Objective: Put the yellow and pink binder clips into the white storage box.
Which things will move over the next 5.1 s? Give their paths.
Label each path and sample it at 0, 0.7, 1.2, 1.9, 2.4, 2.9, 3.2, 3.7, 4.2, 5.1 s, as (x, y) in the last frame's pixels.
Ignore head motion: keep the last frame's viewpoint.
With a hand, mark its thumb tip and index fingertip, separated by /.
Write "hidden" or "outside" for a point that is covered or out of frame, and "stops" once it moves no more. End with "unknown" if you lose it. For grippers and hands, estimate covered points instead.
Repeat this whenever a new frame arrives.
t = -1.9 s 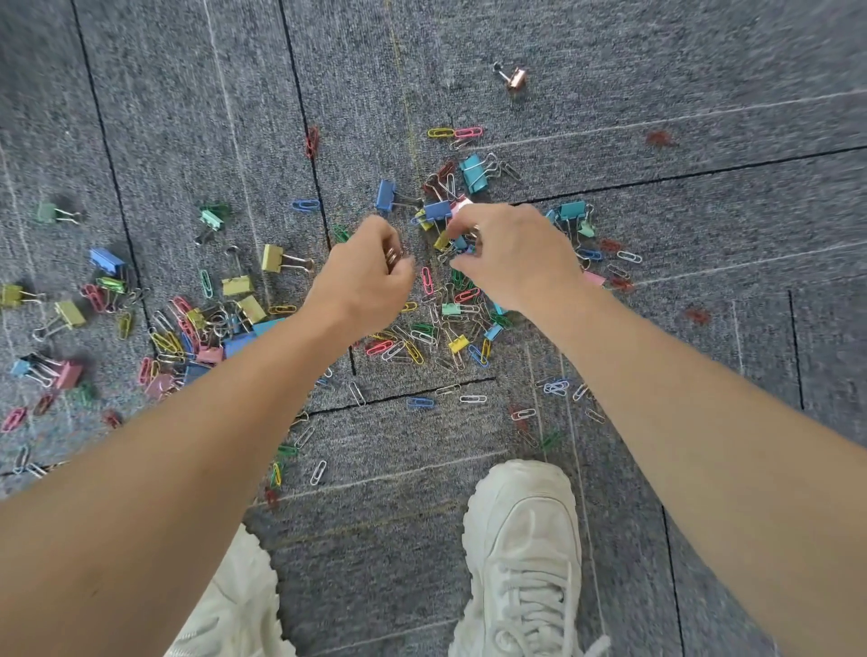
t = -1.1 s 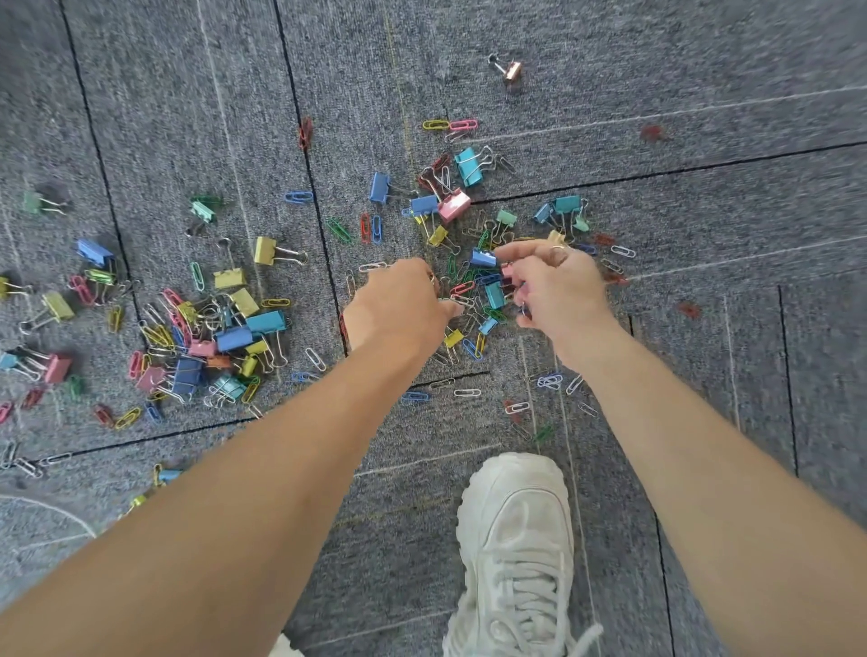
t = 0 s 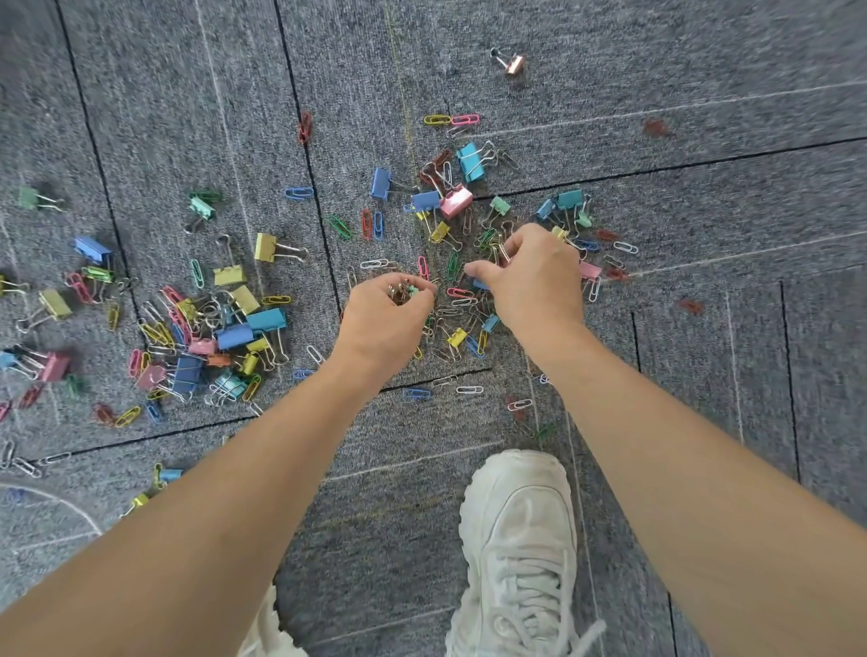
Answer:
handful of assorted binder clips: (402, 291) (407, 293) (408, 293) (412, 256) (421, 214) (430, 243) (423, 259) (111, 182) hidden hidden
handful of blue and pink binder clips: (503, 252) (496, 259) (510, 256) (568, 303) (552, 306) (525, 251) (519, 255) (482, 168) hidden hidden
left hand: (431, 289)/(442, 290) (434, 291)/(448, 295) (431, 295)/(446, 296) (444, 262)/(450, 266) (449, 214)/(422, 231) (447, 247)/(435, 270) (437, 258)/(418, 286) (145, 205)/(41, 276) unknown
right hand: (467, 254)/(506, 250) (462, 269)/(502, 257) (486, 269)/(496, 284) (566, 278)/(563, 281) (537, 258)/(532, 277) (499, 252)/(531, 250) (497, 263)/(514, 266) (433, 195)/(486, 197) unknown

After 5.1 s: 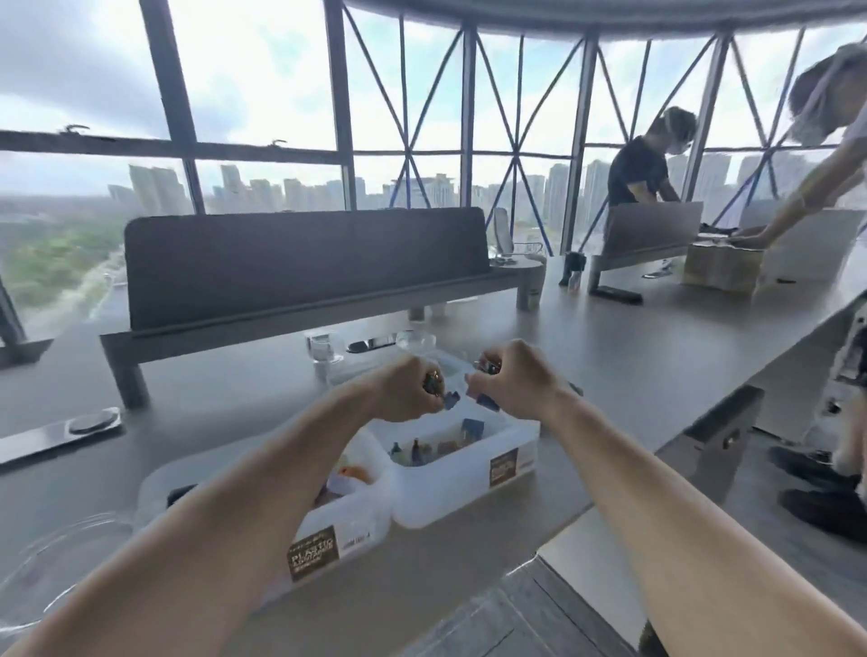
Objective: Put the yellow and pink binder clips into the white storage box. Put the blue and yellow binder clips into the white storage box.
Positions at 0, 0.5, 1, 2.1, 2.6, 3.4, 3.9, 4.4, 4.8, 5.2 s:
handful of assorted binder clips: (435, 383) (415, 447) hidden hidden hidden hidden hidden hidden hidden hidden
handful of blue and pink binder clips: (486, 368) (457, 430) hidden hidden hidden hidden hidden hidden hidden hidden
left hand: (440, 401)/(437, 398) (432, 436)/(433, 390) (751, 649)/(744, 622) outside outside outside outside outside outside outside
right hand: (472, 382)/(486, 390) (451, 393)/(461, 402) (784, 596)/(783, 589) outside outside outside outside outside outside outside

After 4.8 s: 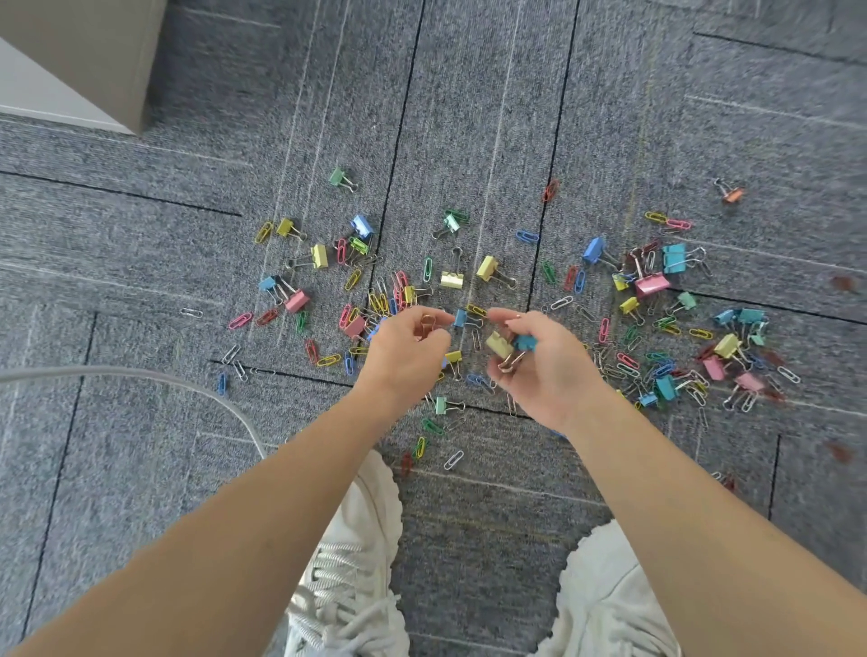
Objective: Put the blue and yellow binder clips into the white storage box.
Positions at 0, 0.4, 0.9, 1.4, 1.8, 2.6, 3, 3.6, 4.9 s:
handful of blue and yellow binder clips: (431, 329) hidden hidden hidden (440, 278) (421, 287) (396, 344) (365, 324) (379, 336)
handful of yellow, pink and teal binder clips: (512, 347) (527, 345) (516, 272) (506, 284) (541, 314) (465, 353) (473, 344) (470, 354) (408, 319)
left hand: (437, 336)/(453, 322) (464, 338)/(459, 300) (461, 319)/(460, 296) (457, 335)/(443, 319) (444, 285)/(445, 280) (432, 293)/(424, 302) (406, 323)/(416, 304) (378, 288)/(388, 266) (381, 343)/(367, 352)
right hand: (503, 327)/(483, 319) (524, 307)/(514, 324) (486, 264)/(497, 269) (476, 290)/(504, 290) (519, 297)/(516, 294) (454, 351)/(465, 353) (463, 351)/(476, 354) (457, 344)/(470, 336) (400, 330)/(421, 329)

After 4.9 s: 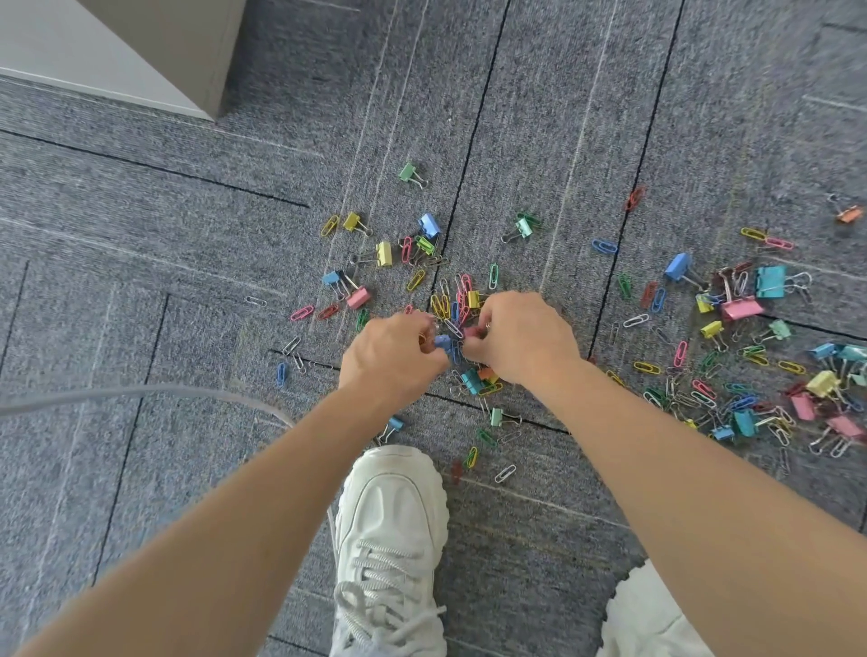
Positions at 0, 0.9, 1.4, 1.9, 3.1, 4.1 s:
handful of blue and yellow binder clips: (442, 343) (436, 333) (423, 335) (467, 471) (497, 457) (466, 395)
handful of yellow, pink and teal binder clips: (477, 331) (527, 343) (552, 365) (584, 522) (587, 476) (579, 449)
left hand: (441, 348)/(426, 357) (451, 331)/(439, 325) (465, 321)/(445, 337) (479, 435)/(479, 448) (538, 419)/(514, 426) (488, 401)/(470, 418)
right hand: (461, 336)/(482, 336) (514, 327)/(499, 308) (537, 314)/(547, 340) (562, 456)/(544, 453) (565, 424)/(563, 446) (574, 391)/(565, 409)

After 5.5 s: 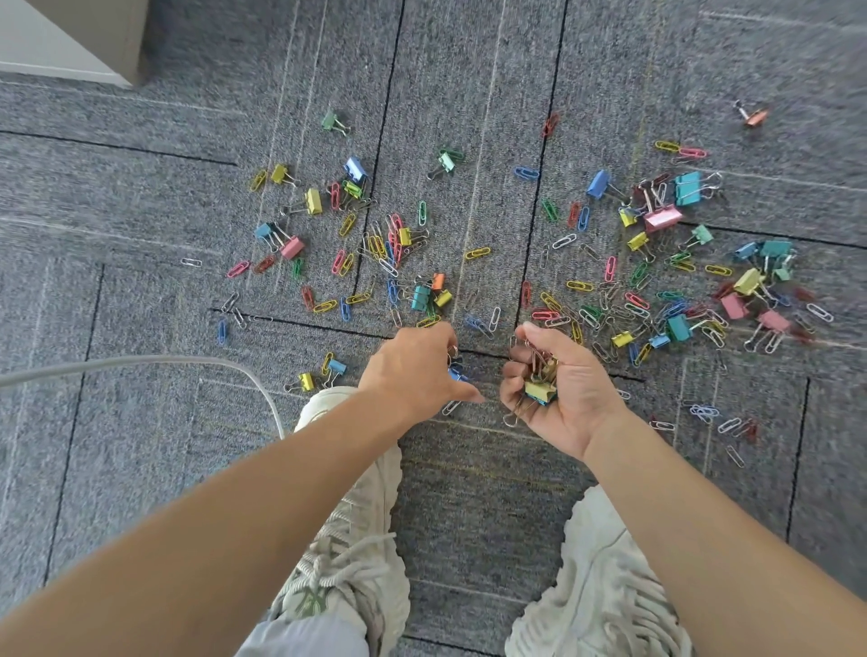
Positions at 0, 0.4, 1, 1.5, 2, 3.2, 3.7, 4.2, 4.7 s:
handful of blue and yellow binder clips: (454, 366) (456, 387) (435, 375) (378, 348) (373, 335) (406, 280) (415, 266) (404, 290) (399, 283)
handful of yellow, pink and teal binder clips: (540, 378) (538, 377) (527, 382) (449, 365) (450, 356) (448, 287) (479, 280) (514, 318) (484, 316)
left hand: (487, 393)/(450, 346) (487, 411)/(445, 359) (454, 387)/(424, 360) (400, 356)/(397, 349) (384, 350)/(391, 351) (431, 277)/(404, 255) (429, 262)/(416, 247) (417, 285)/(401, 283) (414, 277)/(403, 268)
right hand: (517, 329)/(515, 336) (517, 325)/(514, 334) (496, 341)/(500, 336) (428, 366)/(434, 353) (436, 360)/(446, 361) (433, 290)/(439, 273) (457, 291)/(468, 280) (509, 296)/(497, 280) (478, 261)/(464, 280)

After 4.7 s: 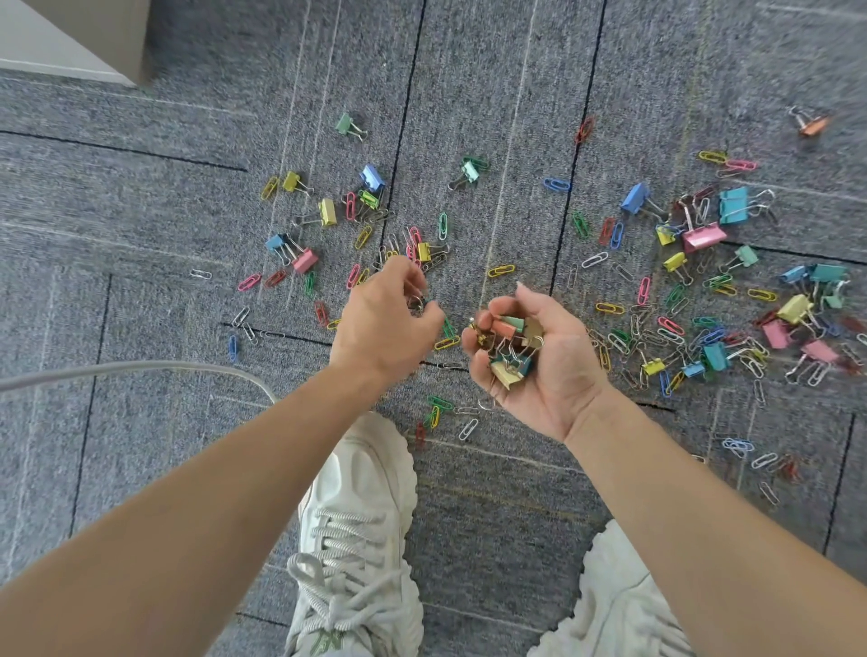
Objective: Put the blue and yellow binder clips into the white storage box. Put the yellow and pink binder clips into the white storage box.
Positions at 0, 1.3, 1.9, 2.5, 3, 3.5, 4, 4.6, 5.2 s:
handful of blue and yellow binder clips: (417, 303) (388, 263) (386, 282) (70, 253) hidden hidden hidden hidden hidden
handful of yellow, pink and teal binder clips: (511, 350) (452, 184) (470, 214) (349, 148) hidden hidden hidden hidden hidden
left hand: (434, 297)/(422, 287) (410, 266)/(408, 266) (415, 269)/(409, 285) (177, 292)/(126, 302) unknown
right hand: (505, 287)/(491, 312) (477, 174)/(455, 166) (463, 213)/(477, 202) (295, 240)/(283, 233) unknown

